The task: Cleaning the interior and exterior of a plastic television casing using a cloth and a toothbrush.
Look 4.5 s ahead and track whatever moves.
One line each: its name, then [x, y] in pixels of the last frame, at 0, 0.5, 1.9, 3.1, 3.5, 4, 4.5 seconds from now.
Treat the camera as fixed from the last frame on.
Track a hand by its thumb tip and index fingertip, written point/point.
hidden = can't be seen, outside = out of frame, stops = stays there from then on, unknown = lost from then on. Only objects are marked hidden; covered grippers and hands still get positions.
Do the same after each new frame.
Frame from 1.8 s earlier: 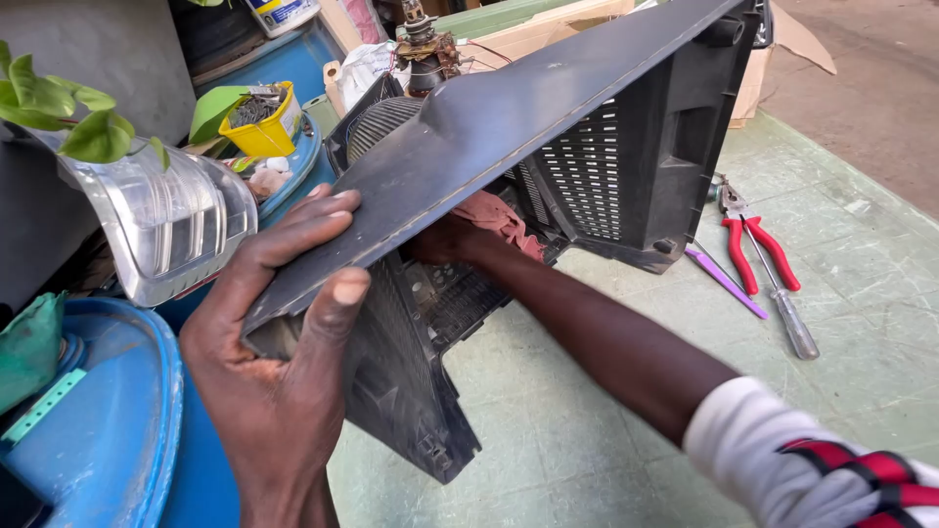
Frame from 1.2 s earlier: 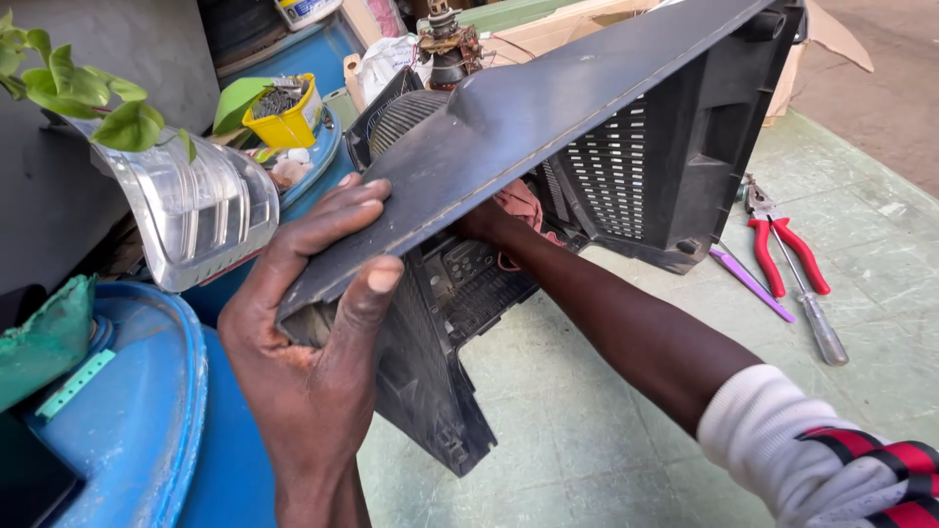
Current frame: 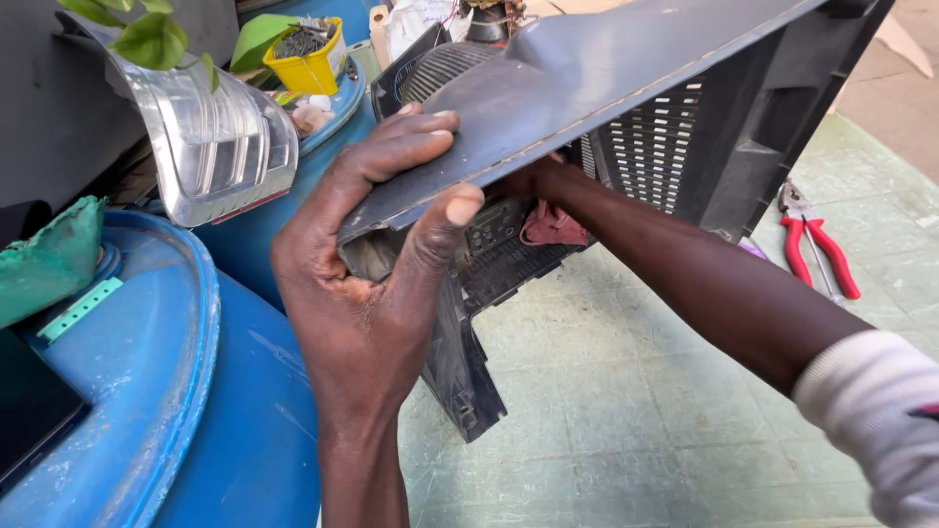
black plastic TV casing: [565, 150] [550, 156] [546, 164] [572, 166] [566, 166] [561, 160] [572, 158]
pink cloth: [552, 223] [541, 232] [524, 182] [551, 198] [560, 200] [529, 239] [533, 247]
left hand: [481, 207]/[444, 160] [473, 205]/[438, 159] [471, 200]/[436, 158] [489, 217]/[457, 168] [472, 216]/[439, 172] [449, 212]/[422, 170] [453, 201]/[425, 170]
right hand: [461, 174]/[456, 150] [509, 224]/[513, 221] [505, 212]/[484, 198] [432, 184]/[429, 145] [484, 160]/[486, 143] [507, 261]/[469, 261] [472, 283]/[450, 266]

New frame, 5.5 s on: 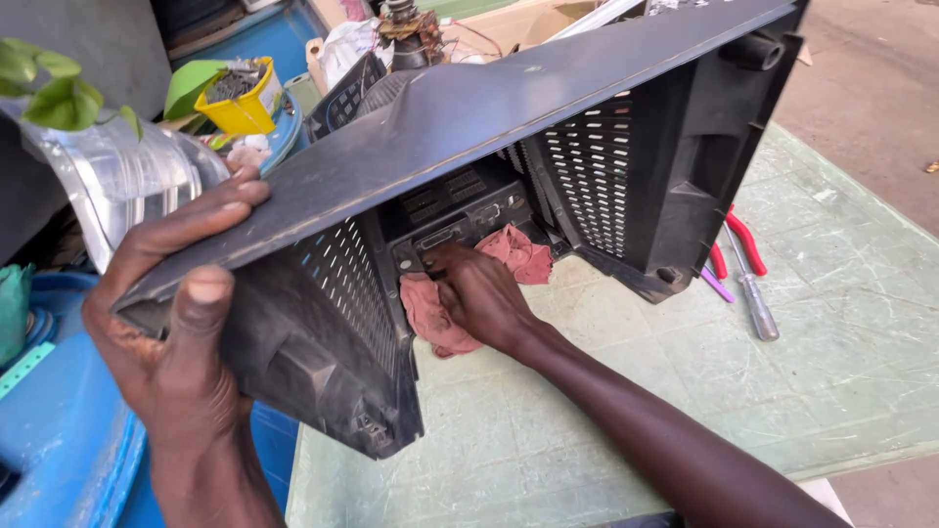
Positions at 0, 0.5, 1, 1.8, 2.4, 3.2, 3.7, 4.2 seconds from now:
black plastic TV casing: [458, 179] [419, 204] [422, 197] [442, 196] [452, 174] [445, 183] stops
pink cloth: [477, 279] [480, 274] [477, 282] [517, 286] [476, 313] [476, 313] [476, 313] [471, 301]
clear-handled screwdriver: [747, 279] [747, 279] [747, 279] [747, 279] [726, 302] [540, 365] [482, 363] [425, 336]
left hand: [229, 264]/[236, 219] [214, 277]/[225, 211] [205, 279]/[220, 226] [230, 280]/[231, 221] [216, 289]/[227, 229] [390, 407]/[288, 366] [377, 411]/[368, 405] [386, 421]/[387, 432]
right hand: [452, 282]/[435, 260] [426, 315]/[411, 297] [413, 331]/[404, 305] [503, 330]/[484, 343] [700, 309]/[701, 290] [572, 412]/[572, 400] [518, 368]/[515, 353] [449, 338]/[458, 352]

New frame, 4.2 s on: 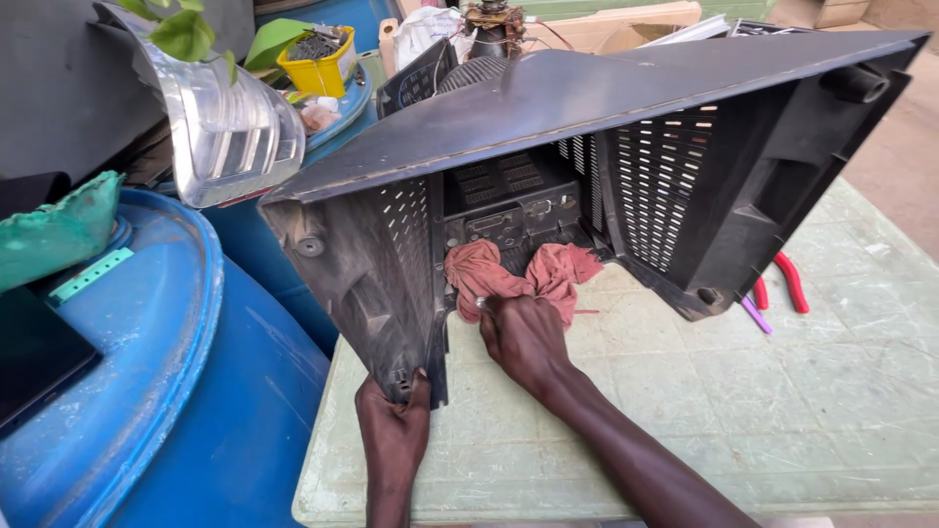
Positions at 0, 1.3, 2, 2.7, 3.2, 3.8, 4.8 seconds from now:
pink cloth: [519, 283] [523, 280] [518, 279] [518, 289] [516, 270] [508, 276] [496, 274]
clear-handled screwdriver: [481, 301] [527, 295] [486, 290] [516, 328] [508, 288] [506, 290] [501, 268]
right hand: [493, 313]/[498, 328] [499, 319]/[497, 307] [483, 312]/[482, 316] [495, 358]/[500, 350] [504, 301]/[504, 307] [522, 304]/[517, 296] [520, 280]/[514, 293]

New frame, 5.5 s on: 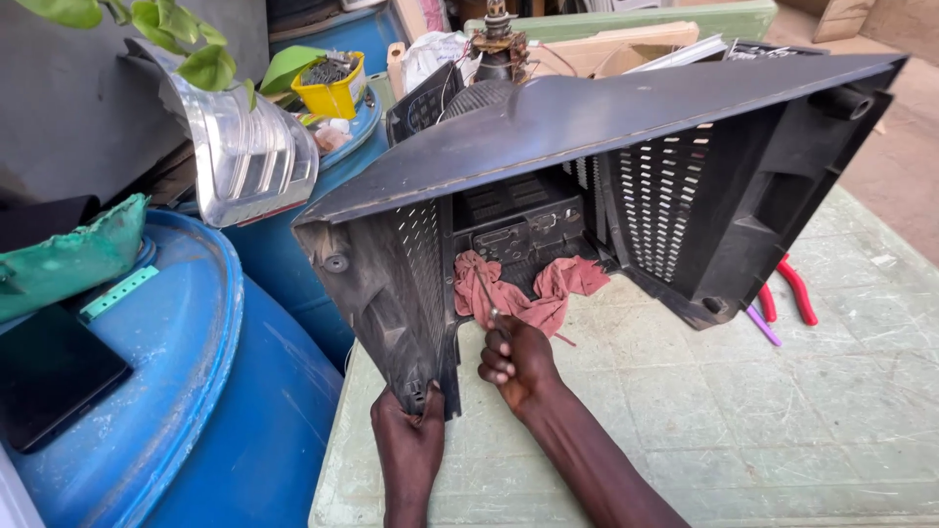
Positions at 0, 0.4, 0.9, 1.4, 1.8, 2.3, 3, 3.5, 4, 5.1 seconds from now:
black plastic TV casing: [540, 185] [538, 195] [538, 184] [531, 179] [537, 180] [530, 180] [512, 176] [515, 169] stops
pink cloth: [522, 298] [503, 280] [519, 288] [518, 289] [504, 270] [519, 283] [512, 284] [525, 291] [513, 275] [511, 276]
clear-handled screwdriver: [491, 309] [513, 290] [493, 292] [490, 297] [508, 277] [484, 290] [493, 299] [489, 314] [485, 290] [489, 291]
left hand: [435, 391]/[431, 400] [433, 392]/[431, 400] [438, 389]/[436, 402] [437, 388]/[433, 401] [440, 390]/[437, 398] [435, 383]/[431, 396] [430, 387]/[426, 411] [434, 380]/[430, 395] [429, 376]/[426, 379] [428, 386]/[421, 397]
right hand: [505, 318]/[493, 325] [518, 298]/[508, 307] [502, 303]/[494, 303] [501, 308]/[491, 311] [509, 293]/[500, 298] [489, 302]/[497, 289] [494, 300]/[506, 301] [499, 328]/[499, 305] [493, 298]/[494, 290] [492, 299]/[502, 286]

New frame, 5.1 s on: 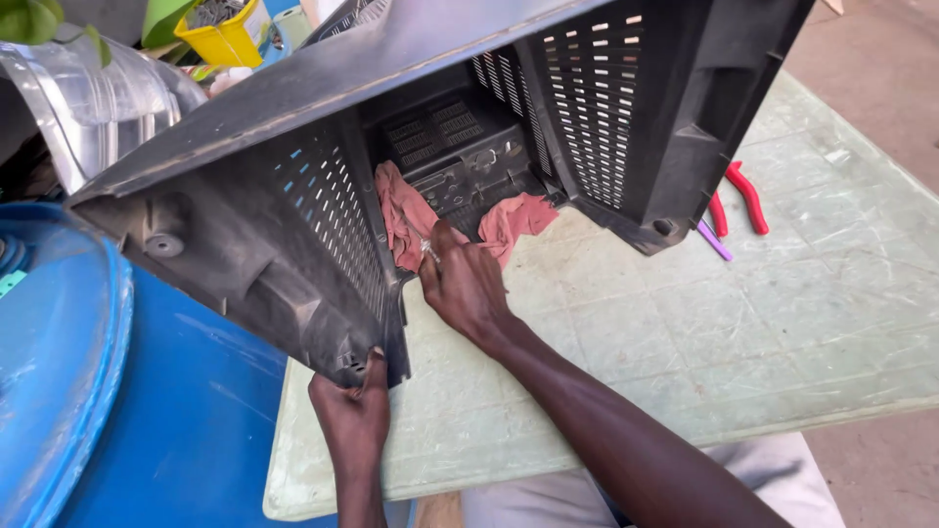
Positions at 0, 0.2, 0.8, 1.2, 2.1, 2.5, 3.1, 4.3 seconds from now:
black plastic TV casing: [437, 97] [429, 100] [449, 115] [456, 123] [449, 119] [449, 129] [443, 135] [440, 127]
pink cloth: [448, 227] [459, 242] [426, 239] [424, 232] [469, 227] [475, 228] [469, 236] [478, 227]
clear-handled screwdriver: [425, 248] [423, 276] [467, 206] [464, 213] [543, 214] [526, 236] [506, 211] [545, 210]
right hand: [430, 256]/[440, 240] [440, 291]/[436, 267] [492, 215]/[481, 205] [489, 213]/[478, 200] [559, 224]/[556, 227] [529, 240]/[536, 245] [518, 221]/[520, 235] [552, 221]/[553, 237]

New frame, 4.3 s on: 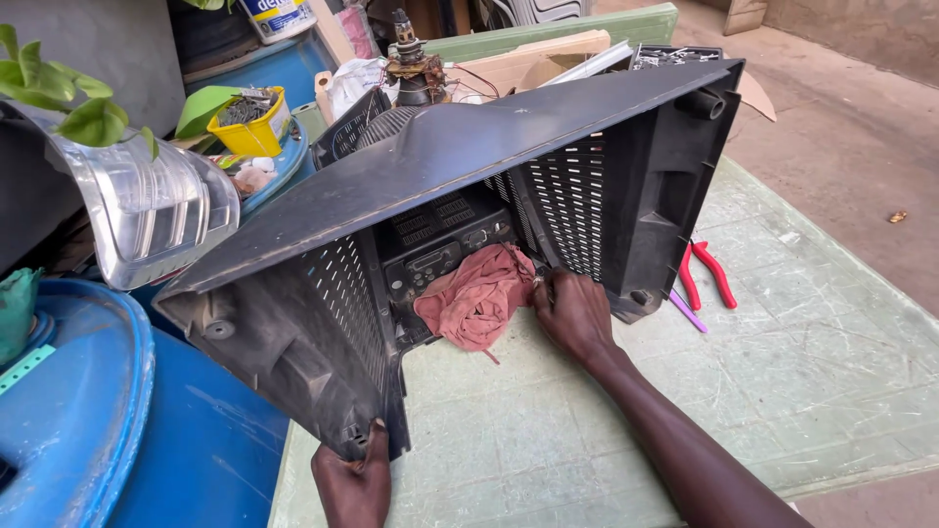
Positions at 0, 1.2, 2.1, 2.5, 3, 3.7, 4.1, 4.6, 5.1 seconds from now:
clear-handled screwdriver: [538, 280] [456, 322] [459, 326] [482, 331] [449, 326] [436, 330] [428, 333] [444, 331] [449, 339]
right hand: [545, 290]/[546, 304] [464, 327]/[474, 341] [467, 333]/[478, 347] [487, 339]/[490, 338] [463, 329]/[473, 348] [450, 337]/[453, 356] [439, 338]/[444, 354] [449, 339]/[459, 354] [463, 341]/[453, 353]

